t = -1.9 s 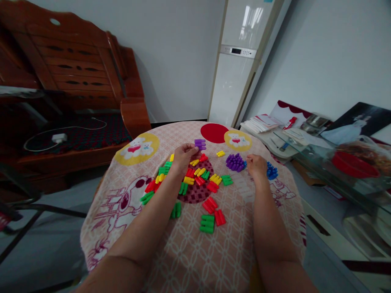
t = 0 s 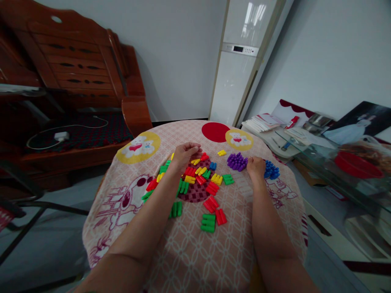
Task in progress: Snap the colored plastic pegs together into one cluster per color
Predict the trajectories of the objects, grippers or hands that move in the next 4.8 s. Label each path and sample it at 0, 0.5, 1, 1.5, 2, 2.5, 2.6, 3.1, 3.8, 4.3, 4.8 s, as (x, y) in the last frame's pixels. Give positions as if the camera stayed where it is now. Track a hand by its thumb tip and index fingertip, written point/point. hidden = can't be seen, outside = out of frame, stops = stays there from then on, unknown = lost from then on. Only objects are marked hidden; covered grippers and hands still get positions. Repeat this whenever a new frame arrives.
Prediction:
blue plastic peg: (213, 166) (213, 166) (213, 166) (213, 166) (213, 166) (213, 166) (213, 166) (218, 167) (225, 167) (234, 175) (261, 166)
green plastic peg: (228, 179) (228, 179) (228, 179) (228, 179) (228, 178) (238, 177) (240, 178) (230, 181) (228, 184) stops
yellow plastic peg: (162, 196) (162, 196) (162, 196) (175, 197) (180, 198) stops
left hand: (200, 148)/(199, 148) (165, 139)/(165, 138) (165, 156)/(163, 157) (190, 160)/(189, 158) (189, 156)/(190, 153) unknown
right hand: (251, 158)/(250, 161) (251, 154)/(250, 157) (236, 151)/(234, 153) (229, 167)/(227, 171) (226, 181)/(227, 174) (239, 178)/(239, 172) (240, 178)/(240, 173) (232, 177)/(230, 177) (239, 174)/(235, 173) (237, 174)/(236, 173) (264, 166)/(260, 165)

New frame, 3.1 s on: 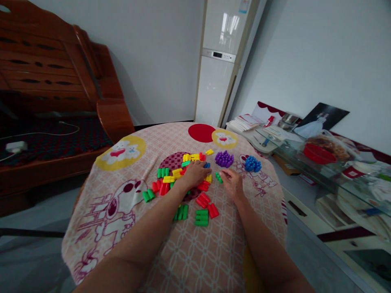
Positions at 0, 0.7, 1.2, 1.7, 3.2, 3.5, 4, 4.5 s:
blue plastic peg: (207, 165) (213, 164) (222, 171) (245, 161) hidden hidden hidden hidden
green plastic peg: (219, 177) (218, 180) (218, 180) (218, 180) (215, 179) (218, 178) (267, 180) (266, 182)
left hand: (206, 174)/(210, 172) (210, 171)/(214, 169) (219, 181)/(223, 181) (215, 175)/(220, 172) (190, 161)/(193, 157) (199, 173)/(204, 171) (197, 177)/(204, 174) (201, 169)/(202, 170)
right hand: (221, 174)/(219, 174) (226, 170)/(223, 169) (225, 170)/(224, 169) (248, 161)/(245, 160) (212, 184)/(216, 180) (218, 181)/(219, 181) (266, 179)/(268, 181) (226, 178)/(224, 178)

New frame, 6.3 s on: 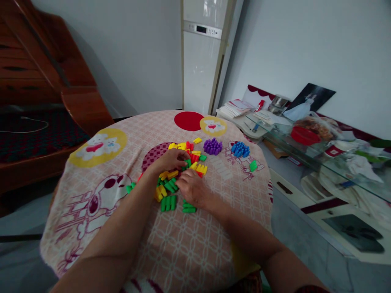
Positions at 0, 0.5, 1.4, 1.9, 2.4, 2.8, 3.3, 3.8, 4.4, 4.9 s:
green plastic peg: (172, 185) (179, 176) (251, 165) (251, 166) (251, 166) hidden hidden hidden hidden hidden
green plastic peg: hidden hidden (187, 158) (198, 160) (211, 162) (248, 164) hidden hidden hidden hidden
green plastic peg: (189, 208) (189, 208) (189, 208) (189, 208) (189, 208) (189, 208) (189, 208) (188, 205) (243, 163) (244, 165)
left hand: (188, 165)/(190, 162) (188, 163)/(189, 159) (187, 158)/(188, 154) (197, 160)/(200, 155) (205, 167)/(208, 159) (201, 163)/(204, 157) (190, 152)/(191, 146) (186, 147)/(186, 143) (185, 147)/(184, 144) (173, 142)/(173, 138)
right hand: (176, 188)/(176, 188) (185, 177)/(183, 176) (254, 164)/(254, 164) (225, 162)/(224, 164) (216, 162)/(216, 163) (251, 164)/(250, 164) (233, 165)/(234, 164) (187, 215)/(189, 204) (244, 163)/(244, 165) (245, 165)/(247, 165)

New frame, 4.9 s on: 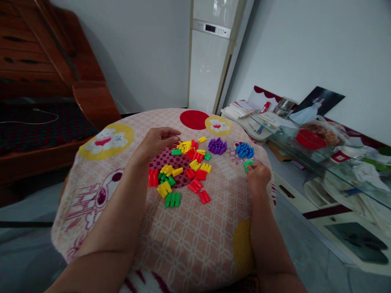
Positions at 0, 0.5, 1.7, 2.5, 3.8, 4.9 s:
green plastic peg: (173, 199) (171, 201) (237, 167) (247, 165) hidden hidden
green plastic peg: (170, 181) (170, 181) (170, 181) (170, 181) (165, 181) (248, 171)
red plastic peg: (195, 186) (200, 176) (212, 175) stops
left hand: (180, 140)/(180, 135) (158, 151)/(160, 150) (177, 151)/(178, 148) (172, 148)/(173, 146) (160, 140)/(161, 137) (161, 140)/(161, 138)
right hand: (249, 166)/(251, 167) (178, 199)/(179, 191) (239, 163)/(238, 166) (243, 165)/(246, 163) (166, 185)/(161, 180) (256, 172)/(252, 170)

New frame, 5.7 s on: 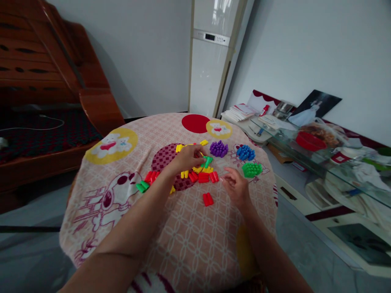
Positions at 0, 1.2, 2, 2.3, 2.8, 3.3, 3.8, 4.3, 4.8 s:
green plastic peg: (206, 163) (257, 173) hidden hidden hidden hidden hidden hidden hidden
green plastic peg: (209, 160) (209, 160) (208, 160) (216, 164) (251, 178) (252, 178) hidden hidden hidden
green plastic peg: (142, 186) (142, 186) (142, 186) (142, 186) (142, 186) (142, 186) (140, 196) (202, 176) (228, 192)
left hand: (205, 161)/(205, 159) (185, 143)/(184, 142) (183, 172)/(187, 168) (182, 178)/(190, 165) (176, 173)/(185, 161) (164, 161)/(169, 154) (148, 183)/(144, 179) (196, 171)/(198, 164) (221, 187)/(223, 184)
right hand: (223, 179)/(223, 170) (264, 171)/(261, 173) (212, 160)/(208, 158) (219, 166)/(216, 165) (254, 181)/(252, 178) (254, 179)/(254, 176) (257, 182)/(255, 179) (231, 187)/(228, 182) (221, 189)/(218, 184)

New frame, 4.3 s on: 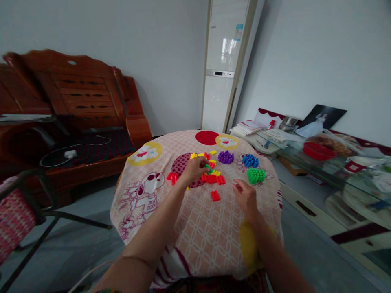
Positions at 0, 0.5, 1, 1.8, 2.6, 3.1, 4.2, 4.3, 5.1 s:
green plastic peg: (208, 169) (228, 186) (264, 178) hidden hidden hidden hidden hidden hidden
green plastic peg: (188, 178) (188, 178) (188, 178) (194, 170) (209, 176) (229, 185) hidden hidden hidden
left hand: (206, 171)/(207, 166) (226, 186)/(228, 184) (223, 185)/(226, 184) (198, 173)/(197, 171) (210, 177)/(210, 173) (226, 184)/(224, 187) (227, 192)/(231, 187) (230, 198)/(234, 193) (191, 167)/(195, 164)
right hand: (235, 185)/(233, 182) (227, 189)/(224, 184) (263, 182)/(264, 178) (262, 184)/(262, 179) (243, 185)/(242, 180) (233, 187)/(229, 185) (235, 174)/(232, 173) (230, 173)/(227, 172) (226, 176)/(223, 176)

